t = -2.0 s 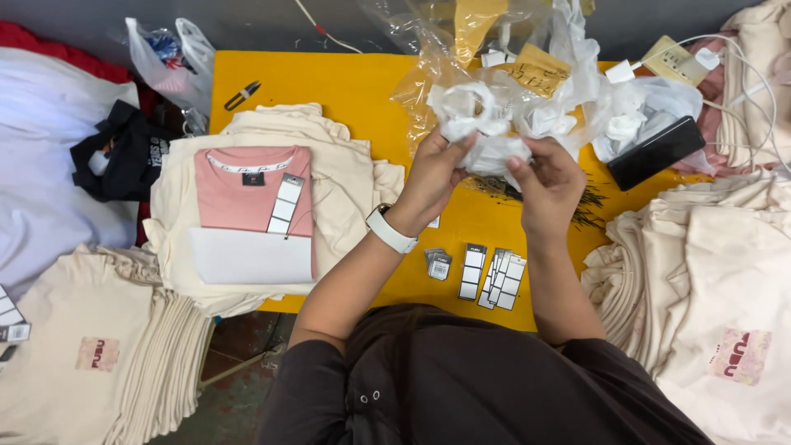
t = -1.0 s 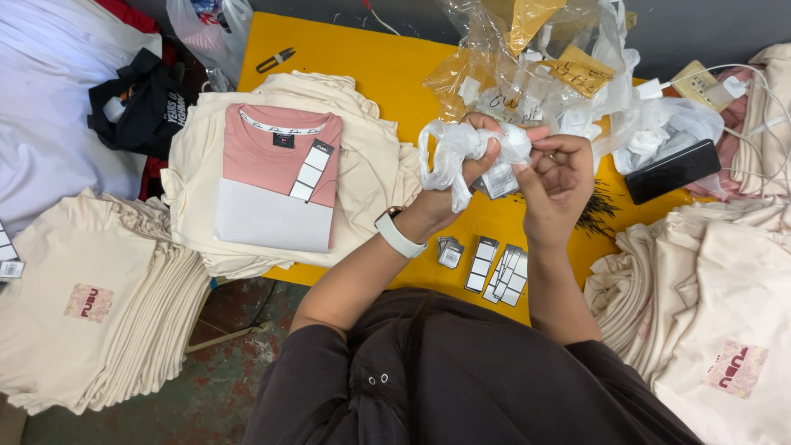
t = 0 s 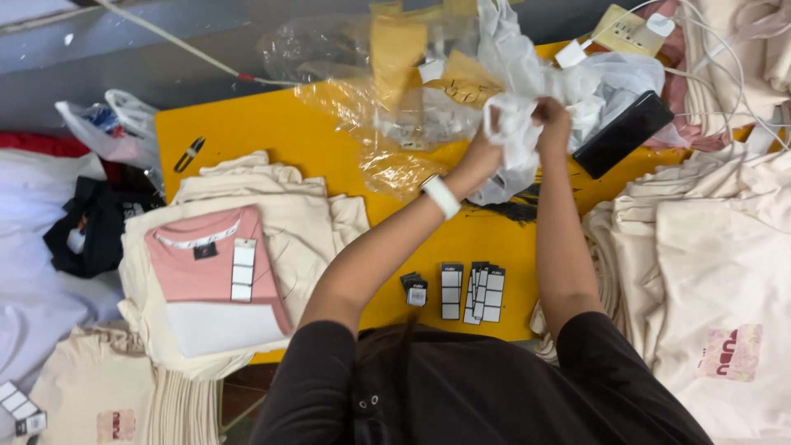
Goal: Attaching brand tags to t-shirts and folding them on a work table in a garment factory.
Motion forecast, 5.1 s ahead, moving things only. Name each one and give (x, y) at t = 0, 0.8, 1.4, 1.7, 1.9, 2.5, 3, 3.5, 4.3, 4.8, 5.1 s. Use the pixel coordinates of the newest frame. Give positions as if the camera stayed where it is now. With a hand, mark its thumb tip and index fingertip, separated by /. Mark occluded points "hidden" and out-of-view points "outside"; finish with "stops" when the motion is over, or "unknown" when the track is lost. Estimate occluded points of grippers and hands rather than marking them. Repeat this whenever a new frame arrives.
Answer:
small white plastic bag of tags: (514, 126) (386, 226) (359, 295) (383, 300) (379, 294) (366, 322) (363, 311) (373, 306) (391, 282) (418, 216) (433, 246)
small black barcode tag: (403, 247) (403, 247) (403, 247) (404, 242) (405, 239) (407, 229) (385, 295) hidden hidden hidden hidden
left hand: (549, 140)/(527, 105) (388, 237)/(376, 222) (318, 308)/(324, 301) (302, 318)/(304, 324) (302, 317)/(319, 310) (342, 335)/(318, 326) (349, 346)/(342, 315) (349, 350)/(348, 316) (396, 325)/(372, 282) (402, 263)/(403, 217) (420, 270)/(422, 257)
right hand: (542, 102)/(541, 107) (408, 229)/(405, 196) (384, 287)/(367, 268) (412, 251)/(411, 245) (408, 238)/(417, 236) (404, 231)/(405, 224) (383, 308)/(384, 302) (387, 289)/(389, 286) (396, 267)/(401, 239) (425, 189)/(422, 183) (452, 248)/(421, 237)

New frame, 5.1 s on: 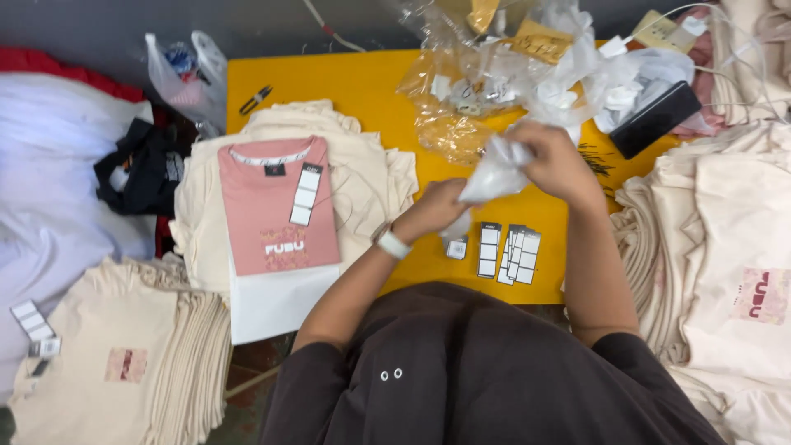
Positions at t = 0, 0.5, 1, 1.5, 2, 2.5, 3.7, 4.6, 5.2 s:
small white plastic bag of tags: (494, 176) (464, 149) (487, 184) (545, 161) (557, 120) hidden hidden hidden hidden
small white plastic bag of tags: hidden hidden hidden hidden hidden hidden (536, 141) (376, 252) (263, 174)
clear plastic bag with yellow tape: (476, 62) (476, 62) (476, 62) (476, 62) (462, 82) (439, 89) (476, 69) stops
left hand: (471, 208)/(474, 198) (472, 150)/(465, 146) (483, 190)/(486, 178) (533, 162)/(542, 146) (540, 124)/(538, 118) (539, 124)/(528, 114) (532, 147)/(528, 152) (299, 237)/(295, 227) (280, 220)/(227, 186)
right hand: (520, 167)/(495, 150) (456, 184)/(458, 182) (498, 183)/(490, 158) (543, 156)/(554, 161) (554, 122)/(582, 103) (572, 98)/(585, 90) (559, 148)/(576, 132) (404, 244)/(387, 229) (303, 184)/(302, 167)

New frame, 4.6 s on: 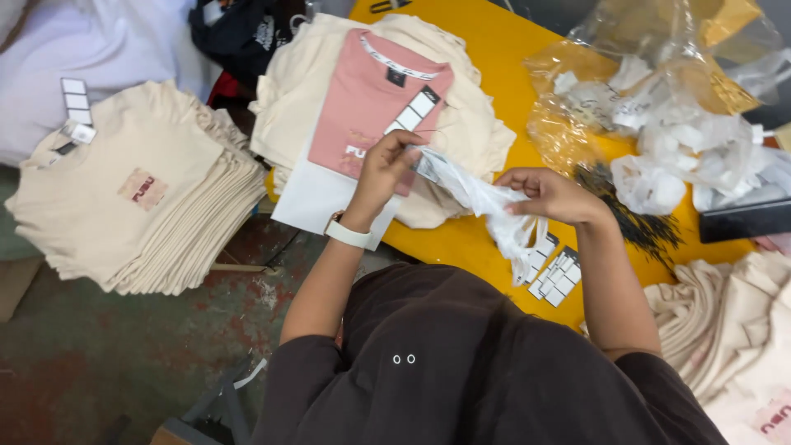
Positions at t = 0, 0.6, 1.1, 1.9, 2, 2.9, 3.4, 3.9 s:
small white plastic bag of tags: (482, 200) (397, 75) (390, 49) (397, 101) (396, 99) (508, 155) (560, 153) (538, 151)
small black barcode tag: hidden hidden hidden hidden hidden (536, 178) (526, 188) (519, 196)
left hand: (419, 149)/(423, 137) (393, 126)/(369, 66) (387, 52)/(386, 48) (342, 121)/(342, 101) (342, 121)/(342, 103) (511, 210)/(498, 172) (552, 194)/(529, 185) (521, 191)/(508, 185)
right hand: (509, 207)/(499, 185) (423, 106)/(429, 90) (395, 89)/(381, 81) (389, 120)/(397, 117) (396, 119)/(405, 118) (499, 194)/(550, 159) (676, 202)/(666, 204) (539, 208)/(546, 160)

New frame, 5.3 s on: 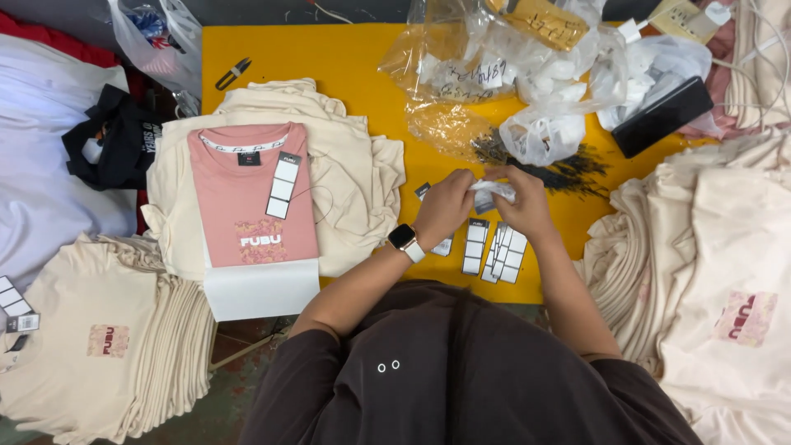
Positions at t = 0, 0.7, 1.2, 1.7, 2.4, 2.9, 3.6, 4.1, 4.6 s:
small white plastic bag of tags: (492, 193) (642, 68) (595, 63) hidden hidden hidden hidden hidden hidden
open white plastic bag of tags: (541, 133) (541, 133) (541, 133) (556, 141) (562, 147) (560, 148) (563, 153) (568, 152) (563, 138)
large white plastic bag of bundles: (569, 72) (569, 72) (574, 70) (568, 101) stops
left hand: (473, 191)/(475, 189) (532, 96)/(544, 90) (559, 91)/(566, 84) (550, 121)/(557, 121) (545, 141)/(547, 145) (545, 146)/(569, 141) (566, 150)/(567, 148) (567, 145)/(570, 143) (565, 111)/(570, 103)
right hand: (492, 191)/(488, 182) (642, 70)/(651, 58) (603, 73)/(599, 54) (573, 140)/(576, 135) (585, 171)/(579, 140) (582, 172)/(571, 167) (578, 162)/(584, 160) (566, 166)/(589, 143) (572, 126)/(576, 99)

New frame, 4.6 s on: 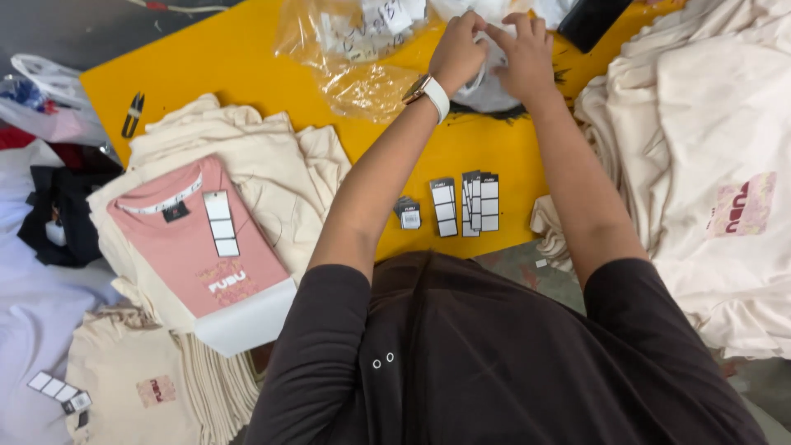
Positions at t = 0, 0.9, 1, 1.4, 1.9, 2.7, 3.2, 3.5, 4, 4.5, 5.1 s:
open white plastic bag of tags: (489, 77) (519, 175) (512, 188) (498, 202) stops
small black barcode tag: (375, 184) (375, 184) (374, 180) (376, 178) (294, 209) (204, 213) (225, 271) (196, 291) (189, 298) (175, 281) (126, 298)
long black and white hang tag: (221, 224) (221, 224) (221, 224) (221, 224) (221, 224) (224, 235) (206, 274) (194, 299) (189, 306) (190, 289) (150, 298)
thin black tag string: hidden (266, 223) (266, 223) (266, 223) (266, 223) (266, 222) (267, 221) (262, 253) (252, 253) (226, 251) (190, 247)
large white plastic bag of bundles: (498, 14) (498, 14) (498, 14) (499, 12) (461, 7) stops
left hand: (483, 45)/(485, 33) (348, 179)/(353, 169) (365, 181)/(359, 165) (369, 182)/(368, 170) (304, 209)/(287, 201) (213, 219)/(205, 216) (228, 267)/(227, 263) (205, 289)/(205, 275) (197, 294)/(198, 282) (186, 273)/(179, 261) (148, 279)/(127, 272)
right hand: (498, 57)/(490, 26) (533, 158)/(531, 138) (513, 146)/(514, 124) (497, 27)/outside (460, 19)/outside (222, 196)/(210, 192) (249, 235)/(242, 237) (247, 276)/(240, 271) (244, 274)/(243, 268) (229, 200)/(227, 188) (163, 274)/(153, 273)

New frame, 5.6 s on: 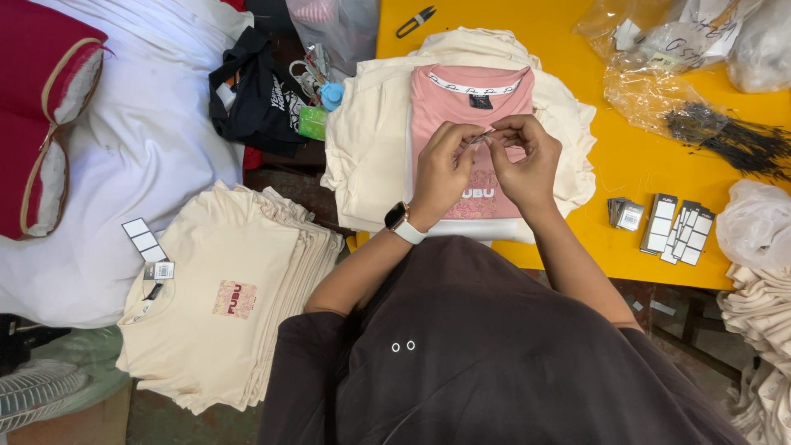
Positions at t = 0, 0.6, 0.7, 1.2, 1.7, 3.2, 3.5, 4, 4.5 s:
small black barcode tag: (480, 137) (488, 158) (490, 161) (503, 139) (503, 139) (503, 139) (491, 137) stops
long black and white hang tag: (473, 145) (472, 179) (472, 184) (481, 145) (481, 145) (481, 145) (480, 144) (486, 143) (487, 140)
thin black tag string: (487, 135) (508, 122) (511, 120) (498, 104) (494, 109) (499, 108) hidden hidden hidden
left hand: (476, 143)/(481, 128) (484, 169)/(494, 164) (482, 160)/(487, 143) (479, 106)/(479, 110) (478, 106)/(479, 109) (483, 162)/(495, 161) (474, 148)/(481, 148) (481, 153)/(487, 152) (487, 152)/(496, 152)
right hand: (486, 136)/(496, 124) (509, 127)/(509, 124) (521, 97)/(527, 94) (503, 111)/(508, 97) (489, 111)/(505, 88) (495, 107)/(496, 95) (466, 106)/(464, 105) (466, 108)/(467, 102) (503, 119)/(502, 95)

